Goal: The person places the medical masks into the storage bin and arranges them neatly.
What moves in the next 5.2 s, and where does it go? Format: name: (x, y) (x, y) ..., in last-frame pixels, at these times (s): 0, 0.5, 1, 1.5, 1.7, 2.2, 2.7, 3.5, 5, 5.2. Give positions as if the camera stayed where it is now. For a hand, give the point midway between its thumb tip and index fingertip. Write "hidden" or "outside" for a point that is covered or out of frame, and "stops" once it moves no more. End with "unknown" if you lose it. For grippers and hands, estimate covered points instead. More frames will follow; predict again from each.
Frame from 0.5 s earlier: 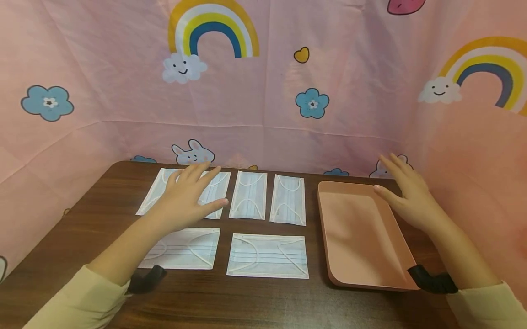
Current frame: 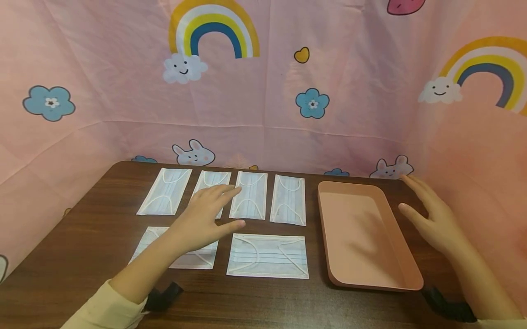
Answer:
light blue medical mask: (268, 256) (268, 256) (268, 256) (268, 256) (268, 256) (268, 256) (269, 255) (267, 254) (284, 230) (288, 224)
left hand: (234, 205) (249, 217) (257, 226) (259, 233) (259, 235) (260, 237) (262, 239) (259, 240) (265, 216) (268, 212)
right hand: (391, 190) (402, 206) (401, 219) (394, 225) (393, 228) stops

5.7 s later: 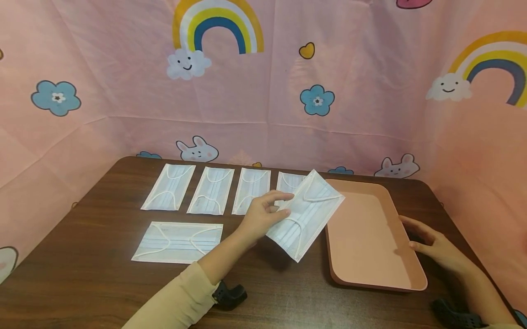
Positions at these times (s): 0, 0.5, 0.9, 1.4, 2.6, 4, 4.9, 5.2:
light blue medical mask: (305, 216) (321, 211) (335, 209) (349, 211) (372, 223) (380, 237) stops
left hand: (283, 204) (299, 201) (313, 201) (327, 204) (352, 212) (360, 240) (365, 224) (359, 207)

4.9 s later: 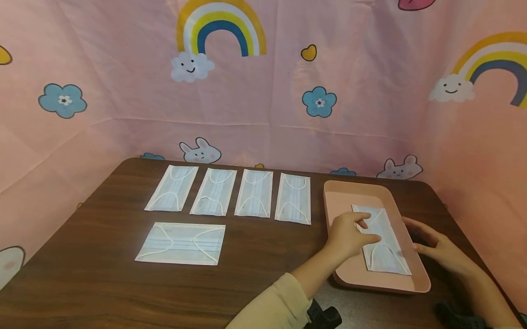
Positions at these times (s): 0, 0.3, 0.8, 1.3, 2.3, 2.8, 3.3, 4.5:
left hand: (368, 226) (361, 208) (322, 176) (290, 172) (276, 187) (276, 190) stops

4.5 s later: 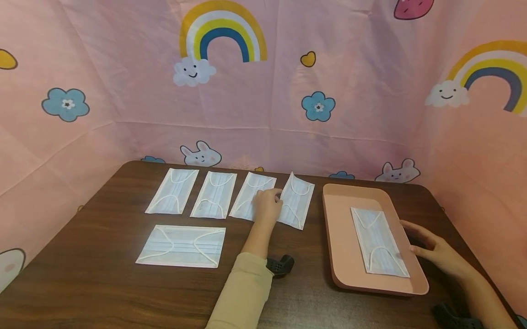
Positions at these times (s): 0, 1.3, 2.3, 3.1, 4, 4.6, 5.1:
light blue medical mask: (296, 201) (301, 209) (296, 195) (303, 182) (343, 193) (360, 209) (368, 229)
left hand: (273, 195) (280, 198) (277, 188) (289, 174) (330, 187) (350, 204) (359, 220)

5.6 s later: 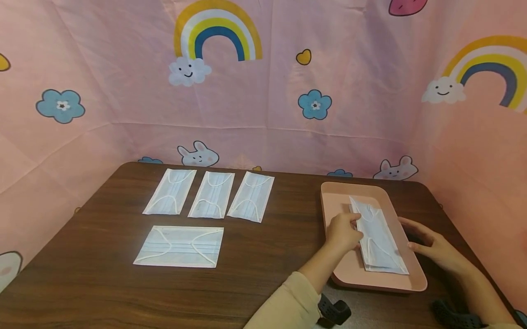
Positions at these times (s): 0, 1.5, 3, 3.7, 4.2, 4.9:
left hand: (352, 224) (359, 229) (334, 179) (285, 157) (253, 153) (235, 169)

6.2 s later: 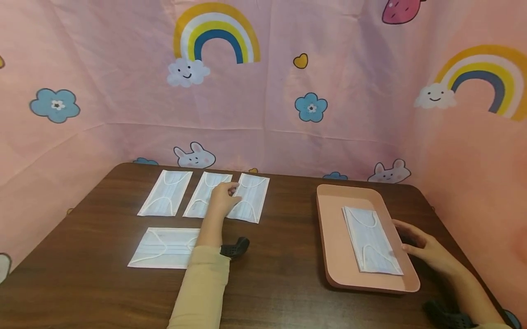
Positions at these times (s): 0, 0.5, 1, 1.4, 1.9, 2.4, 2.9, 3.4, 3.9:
light blue medical mask: (249, 198) (249, 197) (249, 196) (254, 192) (261, 184) (274, 176) (295, 173) (312, 179) (331, 192)
left hand: (232, 191) (232, 190) (233, 190) (238, 185) (245, 178) (257, 171) (275, 170) (293, 176) (312, 187)

